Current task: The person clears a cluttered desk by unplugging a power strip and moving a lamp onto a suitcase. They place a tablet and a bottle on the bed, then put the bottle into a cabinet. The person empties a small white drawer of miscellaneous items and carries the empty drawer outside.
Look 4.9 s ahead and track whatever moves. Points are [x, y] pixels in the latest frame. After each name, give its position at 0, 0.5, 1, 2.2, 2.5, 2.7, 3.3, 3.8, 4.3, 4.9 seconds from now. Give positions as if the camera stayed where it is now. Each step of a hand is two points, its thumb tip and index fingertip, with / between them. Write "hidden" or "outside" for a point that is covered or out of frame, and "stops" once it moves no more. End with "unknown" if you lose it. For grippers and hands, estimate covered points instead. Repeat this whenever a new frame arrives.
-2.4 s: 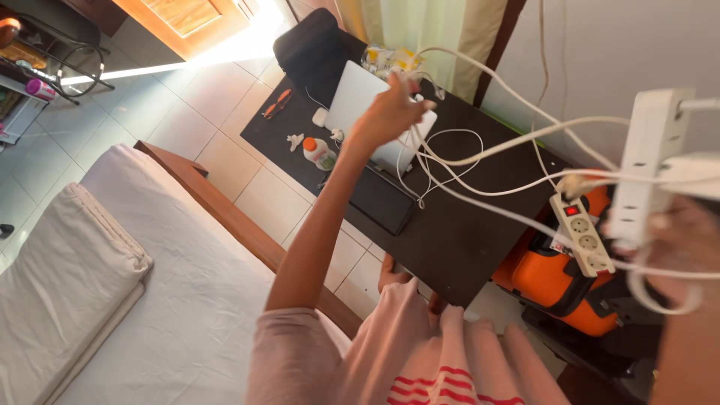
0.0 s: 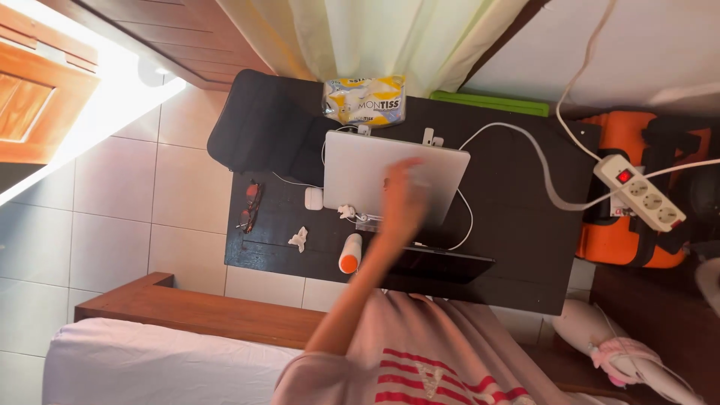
white power strip with charger and cables: hidden hidden hidden outside outside [601, 404] outside outside outside outside
left hand: [419, 189]/[422, 167] [528, 207]/[506, 152] [629, 174]/[623, 178] outside outside outside outside outside outside outside

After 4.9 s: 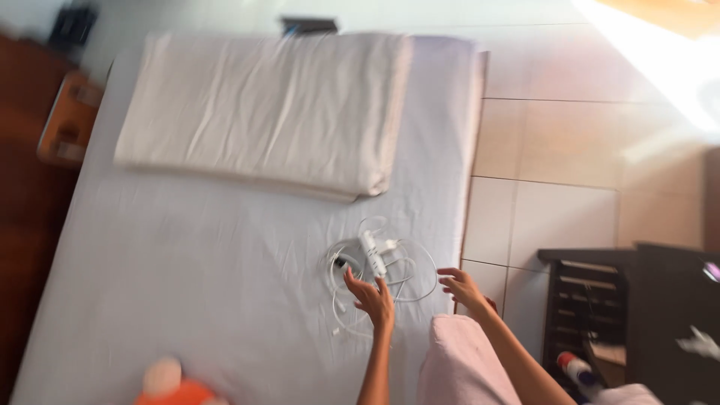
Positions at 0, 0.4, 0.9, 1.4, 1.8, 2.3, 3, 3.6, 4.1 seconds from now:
black tablet: outside outside outside outside outside [462, 398] [329, 379] stops
left hand: [377, 280]/[350, 268] [497, 265]/[498, 253] outside outside outside outside outside outside outside/[675, 380]
right hand: [444, 279]/[438, 269] [713, 374]/[703, 350] outside outside outside outside/[523, 390] [354, 350]/[345, 344] [445, 356]/[434, 344] outside

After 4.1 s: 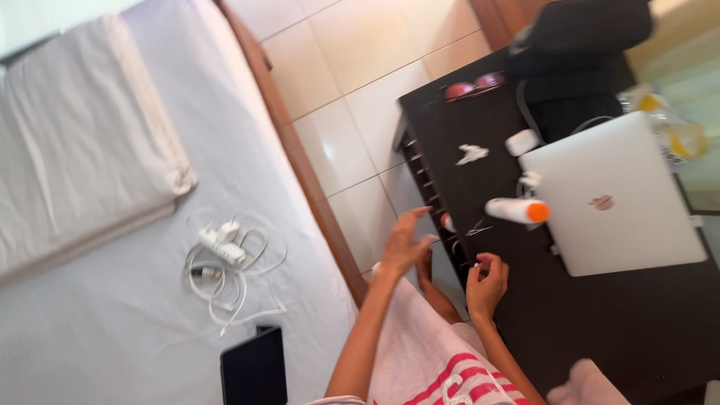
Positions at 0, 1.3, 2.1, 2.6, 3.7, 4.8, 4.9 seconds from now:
white bottle with orange cap: [518, 210] outside outside outside outside outside outside
small metal nail clipper: [478, 230] outside outside outside outside hidden hidden
left hand: [431, 238]/[427, 207] outside outside outside outside outside outside
right hand: [478, 269]/[479, 258] outside outside outside outside outside outside

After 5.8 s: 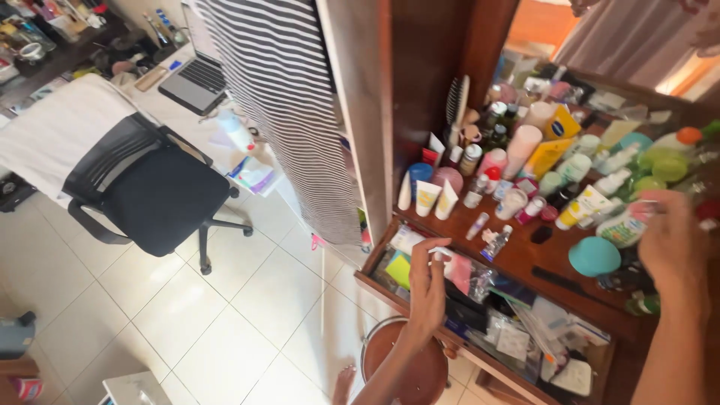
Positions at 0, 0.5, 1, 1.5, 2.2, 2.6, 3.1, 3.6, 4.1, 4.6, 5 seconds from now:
small metal nail clipper: [649, 206] [281, 82] outside outside hidden hidden hidden hidden hidden hidden hidden
left hand: [433, 254]/[448, 242] [306, 174]/[318, 164] [201, 145]/[212, 138] [219, 153]/[226, 141] outside outside unknown
right hand: [670, 223]/[644, 199] [304, 87]/[303, 77] outside outside outside outside unknown

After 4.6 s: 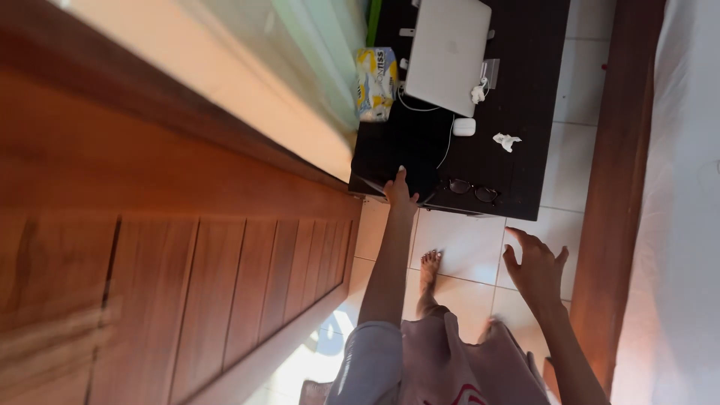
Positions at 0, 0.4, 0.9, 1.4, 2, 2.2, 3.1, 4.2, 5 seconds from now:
black zippered pouch: [394, 169] [389, 178] [525, 220] [689, 335] outside outside [711, 345] stops
red-tinted sunglasses: [472, 190] [472, 190] [472, 190] [472, 190] [472, 190] [472, 190] [453, 187] [419, 157] [487, 164]
black glasses case: [414, 141] [414, 141] [414, 141] [414, 141] [414, 141] [414, 141] [414, 141] [397, 144] [442, 119]
left hand: [404, 167]/[389, 181] [394, 165]/[391, 172] [540, 229]/[540, 227] outside outside [709, 287]/[691, 260] [409, 189]/[402, 174] [389, 153]/[395, 158] [413, 93]/[433, 100]
right hand: [510, 249]/[508, 231] [513, 223]/[509, 208] [565, 254]/[555, 231] [701, 362]/[712, 364] outside outside [460, 193]/[458, 172] [413, 160]/[419, 134] [466, 145]/[474, 152]

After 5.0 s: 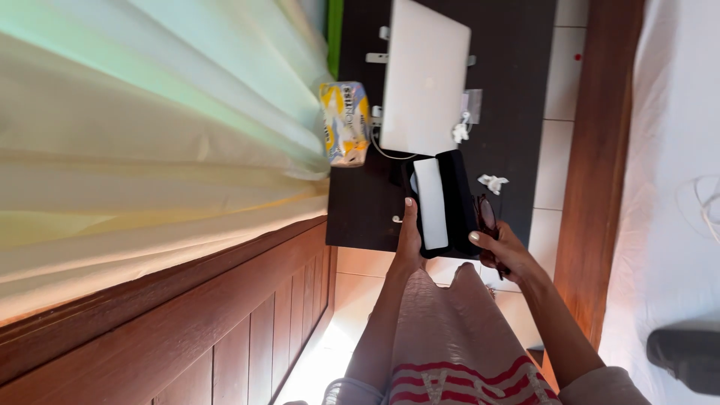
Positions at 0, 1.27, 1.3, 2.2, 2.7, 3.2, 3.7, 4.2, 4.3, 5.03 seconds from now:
red-tinted sunglasses: [488, 231] [468, 211] [467, 211] hidden hidden hidden hidden hidden hidden hidden
black glasses case: [442, 205] [503, 225] [502, 225] [565, 245] outside [715, 404] [705, 391] [705, 391] [705, 391] hidden
left hand: [412, 198]/[432, 191] [474, 234]/[474, 225] [474, 234]/[471, 226] [553, 240]/[555, 232] outside outside outside [620, 298]/[621, 277] [564, 275]/[565, 256] [383, 208]/[383, 194]
right hand: [470, 232]/[478, 236] [493, 241]/[491, 220] [493, 245]/[491, 222] [576, 291]/[605, 253] outside [707, 400]/outside outside outside [710, 306]/outside [462, 149]/[448, 125]

